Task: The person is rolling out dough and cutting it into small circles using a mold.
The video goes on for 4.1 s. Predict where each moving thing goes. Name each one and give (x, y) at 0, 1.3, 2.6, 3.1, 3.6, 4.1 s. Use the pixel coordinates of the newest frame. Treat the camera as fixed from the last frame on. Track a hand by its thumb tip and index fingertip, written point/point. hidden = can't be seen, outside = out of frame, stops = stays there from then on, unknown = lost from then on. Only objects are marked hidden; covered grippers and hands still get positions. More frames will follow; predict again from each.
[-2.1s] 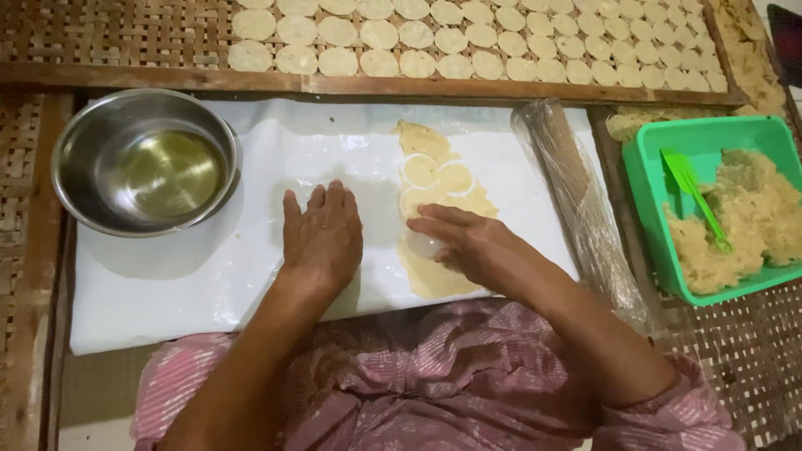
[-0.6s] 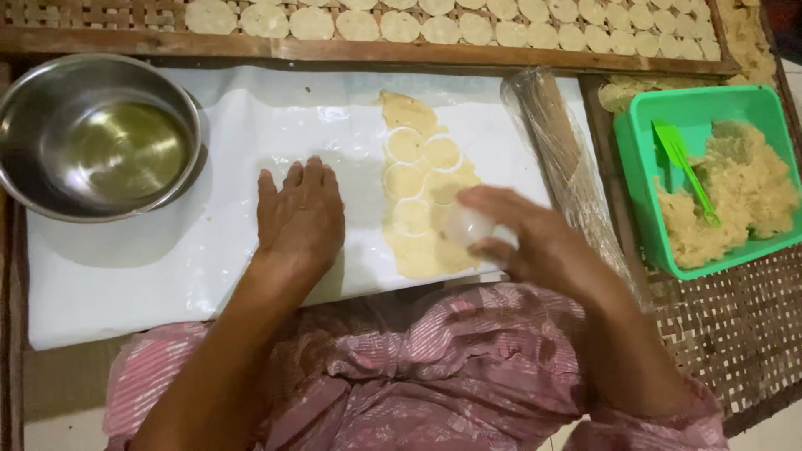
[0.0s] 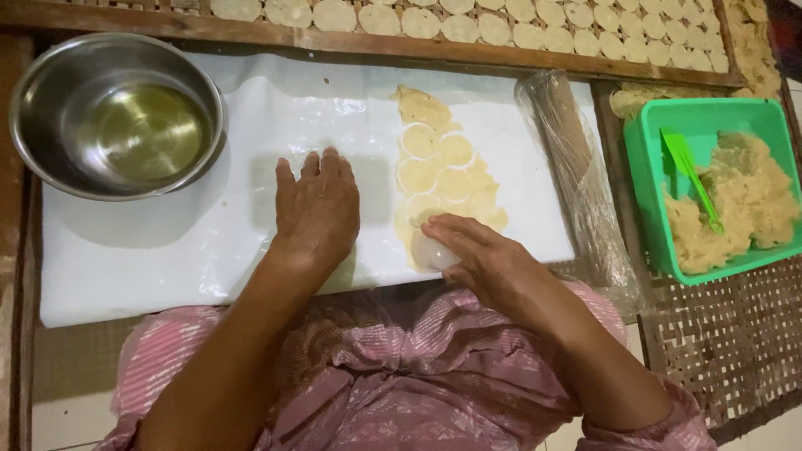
small translucent round mold: (434, 249) (432, 253) (428, 258) (479, 212) (497, 220) (473, 229)
right hand: (445, 280)/(423, 229) (443, 275)/(414, 231) (446, 279)/(414, 241) (489, 209)/(468, 195) (502, 239)/(505, 189) (475, 253)/(466, 203)

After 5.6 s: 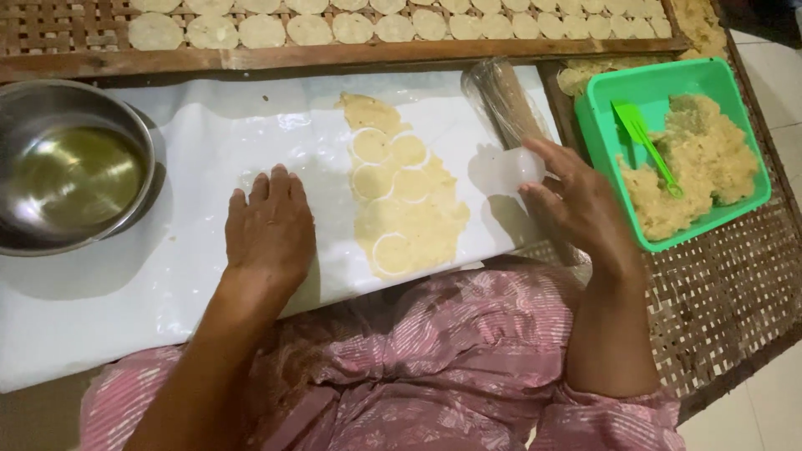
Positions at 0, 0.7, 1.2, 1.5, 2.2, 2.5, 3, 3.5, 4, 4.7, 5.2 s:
small translucent round mold: (518, 170) (452, 209) (470, 192) (494, 186) (450, 207) (430, 213) (429, 212) (463, 192) (434, 210) (429, 213) (428, 220)
right hand: (527, 187)/(530, 138) (460, 228)/(448, 179) (476, 218)/(468, 168) (500, 205)/(499, 159) (459, 229)/(447, 178) (439, 236)/(420, 187) (438, 234)/(420, 186) (470, 212)/(464, 162) (442, 232)/(424, 183) (440, 230)/(420, 189) (440, 234)/(418, 195)

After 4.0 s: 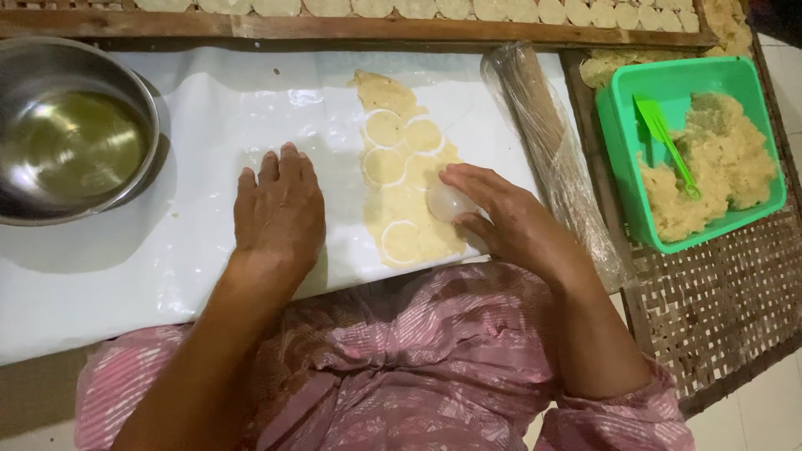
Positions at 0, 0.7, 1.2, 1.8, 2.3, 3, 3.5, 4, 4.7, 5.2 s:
small translucent round mold: (451, 200) (445, 203) (443, 210) (442, 208) (444, 217) (529, 186) (462, 234) (441, 240) stops
right hand: (457, 223)/(443, 171) (454, 221)/(438, 177) (454, 225)/(434, 184) (454, 227)/(439, 186) (457, 236)/(433, 187) (531, 208)/(533, 155) (476, 252)/(454, 210) (454, 260)/(433, 216) (464, 267)/(428, 215) (464, 260)/(424, 218)

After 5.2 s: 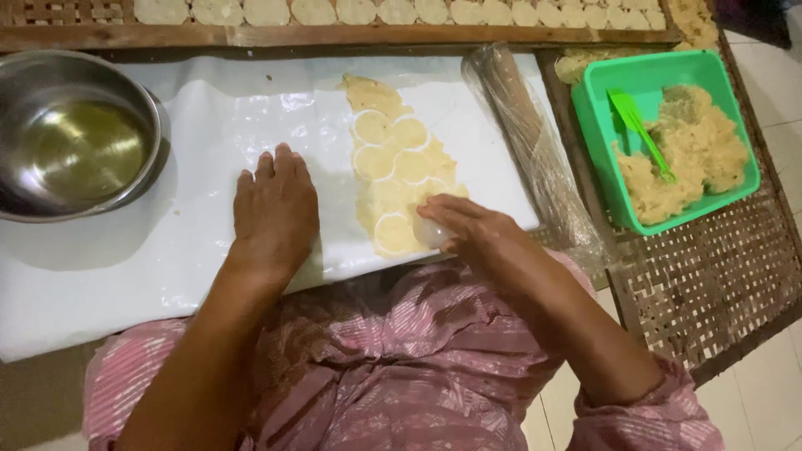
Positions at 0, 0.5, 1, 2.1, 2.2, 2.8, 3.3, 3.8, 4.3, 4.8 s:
small translucent round mold: (434, 231) (435, 228) (487, 165) (492, 142) stops
left hand: (299, 192)/(290, 155) (297, 193)/(292, 156) (298, 199)/(295, 153) (295, 204)/(290, 159) (294, 202)/(292, 161) (296, 192)/(288, 155) (318, 184)/(320, 148) (324, 213)/(340, 168) (304, 248)/(351, 208) (391, 229)/(380, 176)
right hand: (460, 247)/(420, 208) (456, 246)/(420, 209) (478, 203)/(463, 154) (414, 121)/(389, 100) (384, 135)/(366, 130) (384, 174)/(353, 146) (385, 190)/(346, 174) (410, 214)/(358, 188) (432, 188)/(395, 162) (443, 180)/(408, 154)

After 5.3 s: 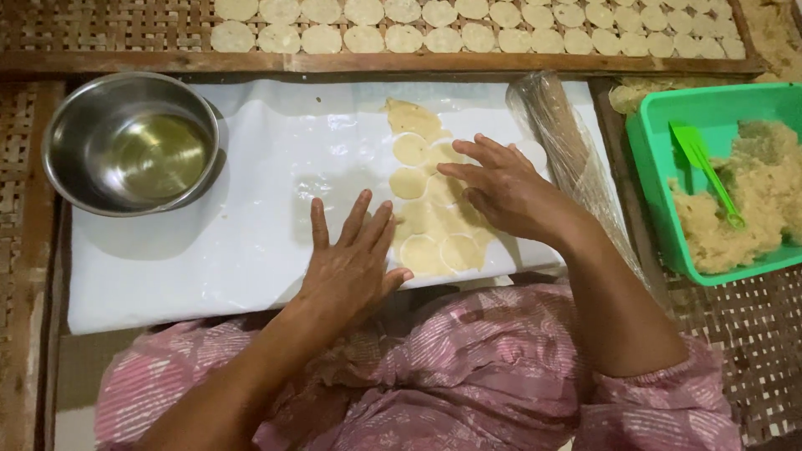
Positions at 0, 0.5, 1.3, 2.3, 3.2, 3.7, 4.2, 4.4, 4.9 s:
scrap of trimmed dough: hidden hidden hidden hidden (441, 267) (494, 263) (494, 255) (485, 254) (481, 242)
left hand: (406, 273)/(392, 218) (415, 249)/(397, 191) (386, 268)/(398, 255) (417, 267)/(416, 248) (398, 244)/(394, 195) (397, 242)/(397, 204) (400, 242)/(401, 209) stops
right hand: (467, 198)/(441, 171) (466, 195)/(441, 168) (464, 197)/(441, 170) (441, 231)/(424, 210) (438, 270)/(438, 264) (502, 271)/(494, 259) (503, 260)/(501, 251) (491, 256)/(490, 249) (476, 256)/(481, 245)

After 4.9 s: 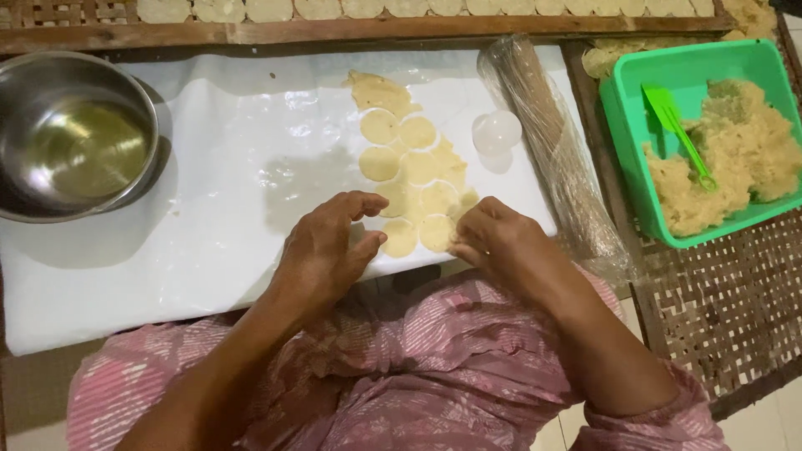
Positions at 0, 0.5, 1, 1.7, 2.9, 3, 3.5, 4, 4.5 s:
small translucent round mold: (497, 132) (497, 132) (497, 132) (497, 132) (497, 132) (497, 132) (508, 130) (465, 131) (417, 169)
scrap of trimmed dough: (461, 232) (483, 215) (463, 211) (474, 186) (475, 171) (477, 168) (475, 166) (475, 166) hidden
left hand: (378, 239)/(378, 203) (378, 241)/(379, 203) (377, 243)/(378, 206) (374, 245)/(375, 208) (372, 251)/(369, 211) (374, 252)/(371, 213) (372, 250)/(372, 211) (363, 243)/(360, 204) (355, 244)/(352, 205)
right hand: (457, 247)/(461, 234) (491, 220)/(496, 210) (466, 231)/(463, 221) (493, 188)/(484, 179) (485, 161)/(479, 158) (484, 159)/(485, 150) (532, 142)/(518, 111) (481, 157)/(468, 119) (441, 194)/(412, 158)

